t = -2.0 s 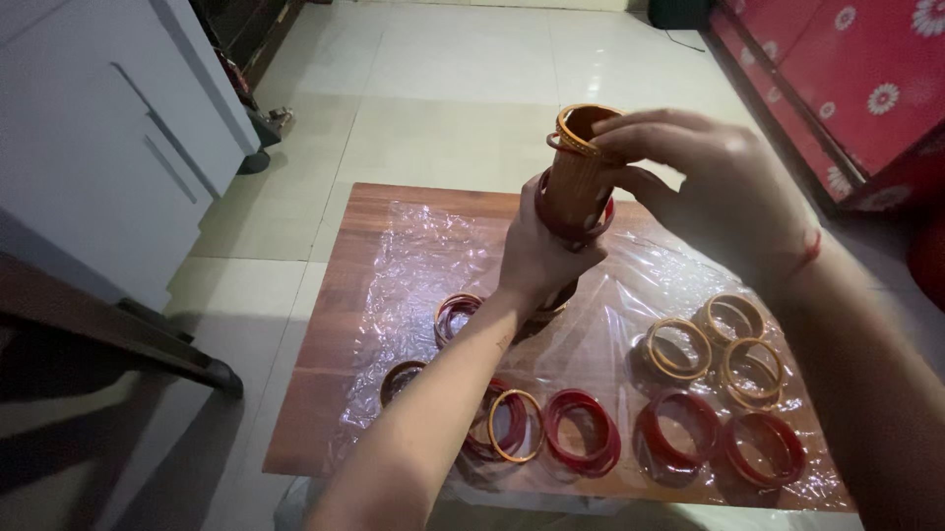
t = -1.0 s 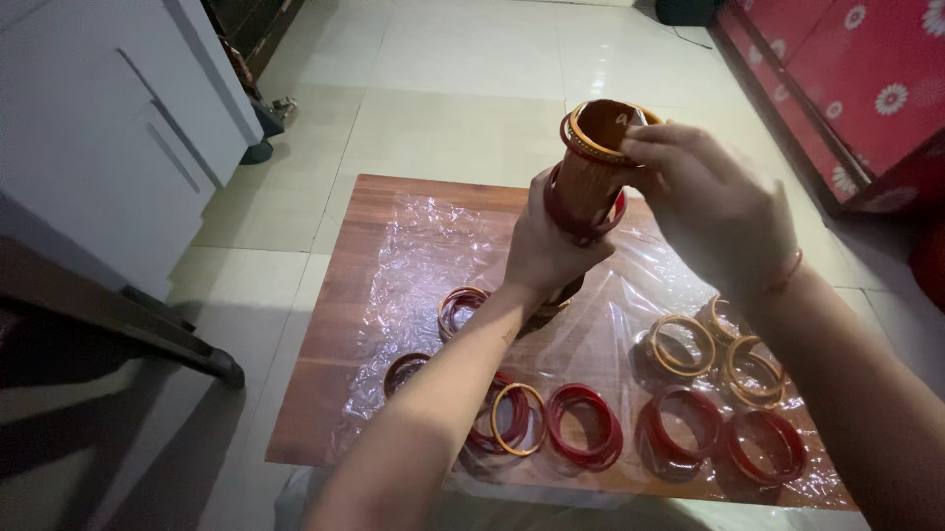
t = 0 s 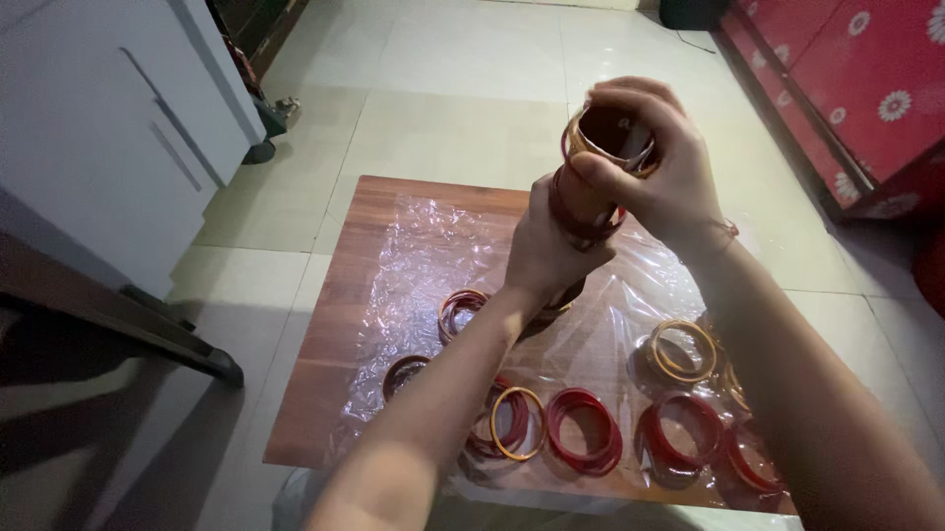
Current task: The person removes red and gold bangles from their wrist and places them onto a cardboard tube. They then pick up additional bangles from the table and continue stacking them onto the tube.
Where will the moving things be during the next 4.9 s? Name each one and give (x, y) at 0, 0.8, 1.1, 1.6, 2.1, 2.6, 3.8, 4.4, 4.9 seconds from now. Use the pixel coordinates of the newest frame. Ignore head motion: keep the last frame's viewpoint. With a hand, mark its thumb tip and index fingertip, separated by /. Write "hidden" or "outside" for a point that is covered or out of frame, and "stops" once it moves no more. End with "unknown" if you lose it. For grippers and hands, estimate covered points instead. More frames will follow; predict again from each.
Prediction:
bunch of red and gold bangles: (607, 148) (541, 288) (540, 289) (539, 290) (538, 291) hidden (545, 293) stops
stack of red bangles: (682, 432) (682, 432) (682, 432) (682, 432) (682, 432) (682, 432) (731, 420) (746, 174) (637, 145)
left hand: (613, 248)/(562, 176) (567, 263)/(530, 147) (628, 245)/(584, 148) (597, 245)/(559, 178) (596, 226)/(592, 151) (621, 187)/(591, 148) (615, 218)/(575, 159) (611, 216)/(573, 156) (607, 215)/(573, 151)
right hand: (575, 163)/(596, 98) (525, 283)/(542, 243) (521, 297)/(544, 247) (522, 283)/(530, 250) (532, 291)/(532, 254) (515, 266)/(538, 224) (690, 464)/(685, 449) (713, 209)/(716, 182) (628, 171)/(618, 130)

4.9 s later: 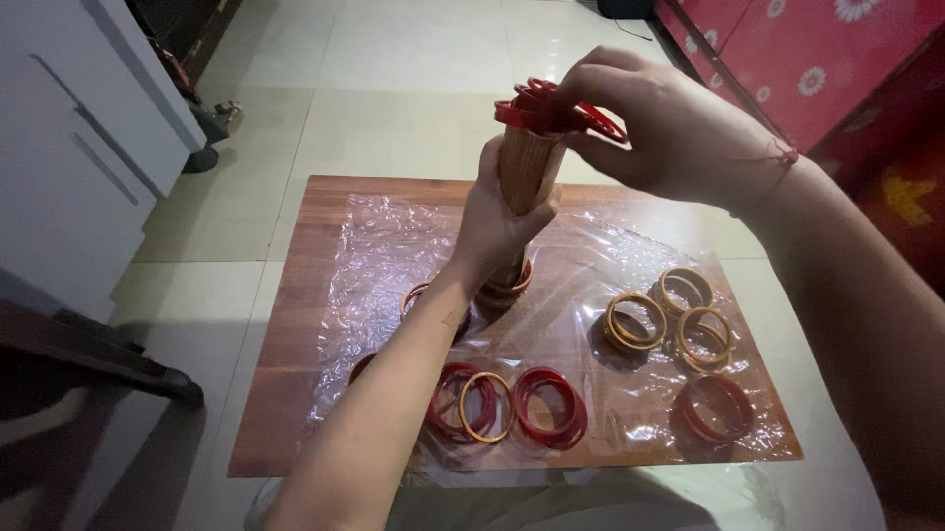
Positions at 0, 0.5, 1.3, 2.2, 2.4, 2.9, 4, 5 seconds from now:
stack of red bangles: (558, 114) (544, 130) (534, 148) (534, 182) (533, 185) (532, 183) (517, 232) (510, 276)
thin gold bangles: (704, 336) (704, 336) (704, 336) (710, 342) (709, 330) (640, 79) (519, 218) (514, 263)
left hand: (557, 194)/(520, 134) (558, 196)/(523, 138) (560, 210)/(519, 150) (571, 210)/(513, 132) (581, 228)/(514, 131) (578, 214)/(514, 136) (554, 264)/(503, 163) (547, 204)/(515, 156)
right hand: (569, 147)/(556, 109) (549, 175)/(536, 128) (535, 185)/(529, 114) (687, 337)/(702, 330) (687, 347)/(701, 346) (648, 135)/(656, 121) (506, 223)/(532, 140) (635, 361)/(637, 324)

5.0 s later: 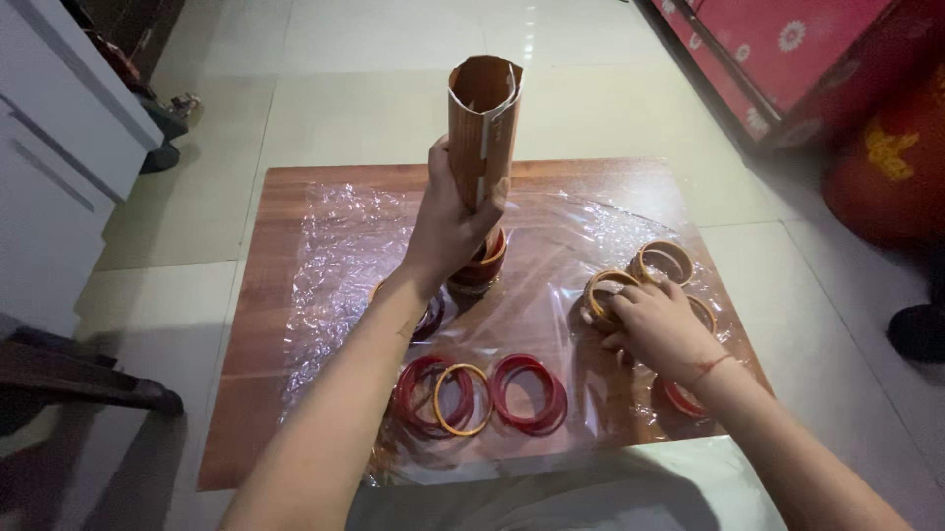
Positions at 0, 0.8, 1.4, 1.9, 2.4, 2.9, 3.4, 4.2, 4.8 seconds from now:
ornate gold bangle set: (611, 298) (547, 136) (501, 85) (481, 114) (594, 82) (585, 302) (569, 311) stops
stack of red bangles: (527, 392) (527, 392) (527, 392) (527, 392) (527, 392) (527, 392) (517, 393) (543, 298) (491, 59)
right hand: (604, 338)/(605, 302) (566, 108)/(524, 76) (477, 38)/(450, 40) (458, 75)/(433, 80) (600, 101)/(564, 58) (578, 282)/(566, 273) (549, 419)/(525, 390) (560, 292)/(551, 291) (511, 85)/(508, 53)

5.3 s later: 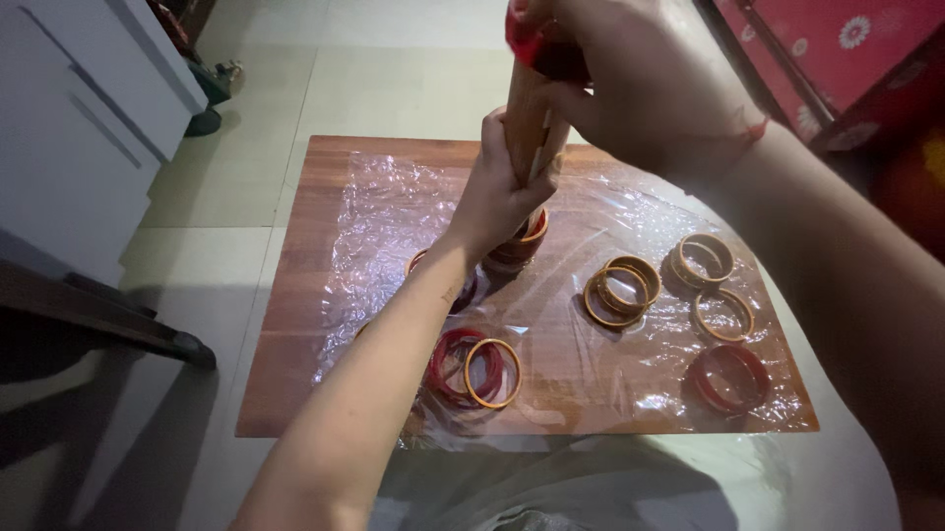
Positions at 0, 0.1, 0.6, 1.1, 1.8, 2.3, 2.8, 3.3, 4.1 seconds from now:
ornate gold bangle set: (622, 291) (622, 291) (622, 291) (622, 291) (622, 291) (622, 291) (622, 295) (630, 284) outside
stack of red bangles: (549, 47) (542, 53) (543, 106) (532, 128) (538, 151) (513, 236) (521, 228) stops
left hand: (555, 166)/(521, 110) (554, 169)/(521, 109) (549, 178)/(519, 108) (556, 179)/(524, 112) (560, 205)/(517, 97) (587, 140)/(540, 55) (578, 124)/(532, 71) (575, 126)/(531, 75) (569, 126)/(527, 84)
right hand: (533, 88)/(520, 23) (541, 85)/(534, 39) (544, 96)/(531, 15) (512, 130)/(518, 34) (516, 109)/(549, 48) (494, 214)/(525, 150) (591, 347)/(619, 270) (623, 313)/(629, 297) (594, 49)/(607, 26)

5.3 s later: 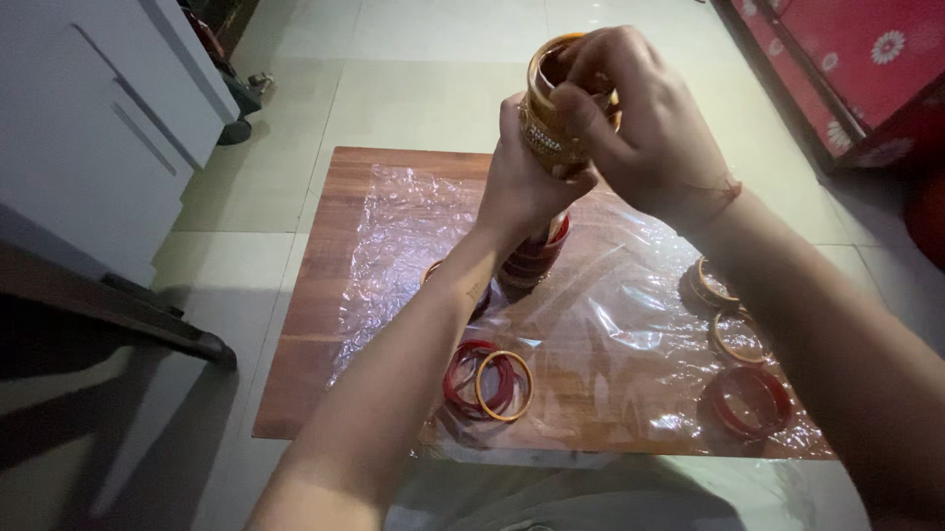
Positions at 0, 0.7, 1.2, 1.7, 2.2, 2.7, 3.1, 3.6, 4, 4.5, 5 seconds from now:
brown cardboard tube: (552, 159) (557, 144) (561, 153) (649, 180) (573, 161) (557, 157) (557, 155) (553, 157) (552, 164) (556, 159) (549, 164)
ornate gold bangle set: (569, 103) (541, 175) (533, 220) (608, 202) (540, 218) (534, 221) stops
stack of red bangles: (537, 240) (537, 240) (522, 247) (590, 215) (527, 240) (528, 246) (532, 245) (529, 246) stops
left hand: (601, 169)/(545, 94) (574, 219)/(546, 157) (525, 299)/(510, 227) (499, 269)/(510, 234) (495, 268)/(505, 233) (452, 197)/(490, 199) (464, 207)/(505, 199) (452, 182)/(507, 183) (494, 166)/(525, 179) (594, 187)/(556, 89) (579, 189)/(544, 90)
right hand: (553, 111)/(585, 80) (529, 168)/(565, 98) (522, 215)/(554, 163) (625, 178)/(620, 168) (525, 201)/(560, 172) (611, 205)/(550, 186) (591, 218)/(538, 199) (604, 209)/(538, 199) (592, 194)/(534, 185) (555, 67)/(558, 61) (577, 56)/(569, 97)

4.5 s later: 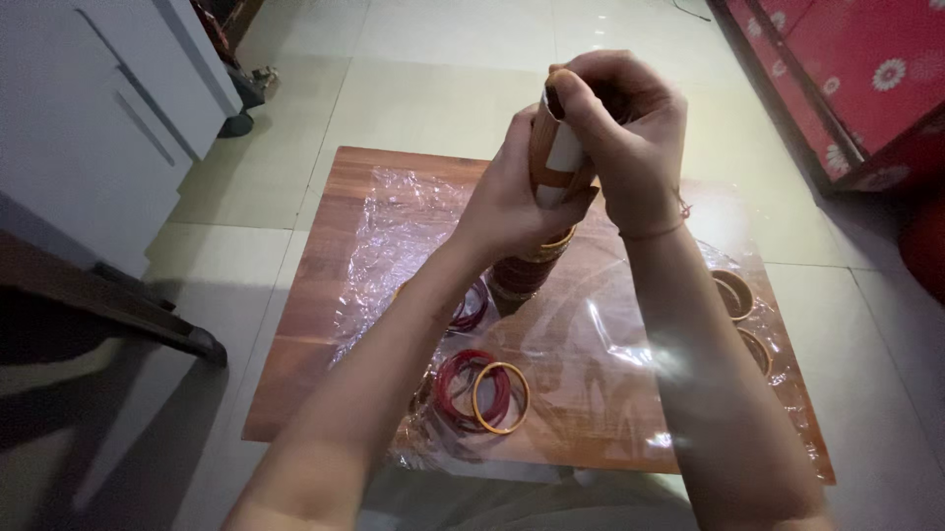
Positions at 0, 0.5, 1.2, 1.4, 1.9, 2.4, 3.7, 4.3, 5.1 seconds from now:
brown cardboard tube: (558, 170) (550, 173) (554, 173) (554, 173) (554, 173) (554, 173) (551, 157) (544, 168) (547, 189)
wide gold bangle set: (390, 369) (390, 369) (390, 369) (334, 394) (328, 393) (505, 394) (579, 74) (546, 100) (569, 125)
left hand: (595, 199)/(560, 99) (580, 200)/(548, 100) (406, 398)/(385, 344) (397, 412)/(391, 376) (394, 392)/(388, 374) (494, 372)/(497, 368) (583, 185)/(550, 75) (583, 185)/(559, 111) (580, 187)/(543, 100)
right hand: (561, 78)/(564, 72) (583, 68)/(574, 108) (487, 388)/(492, 372) (459, 393)/(467, 377) (476, 409)/(477, 371) (512, 420)/(548, 278) (549, 119)/(587, 34) (519, 184)/(594, 67) (557, 139)/(588, 61)

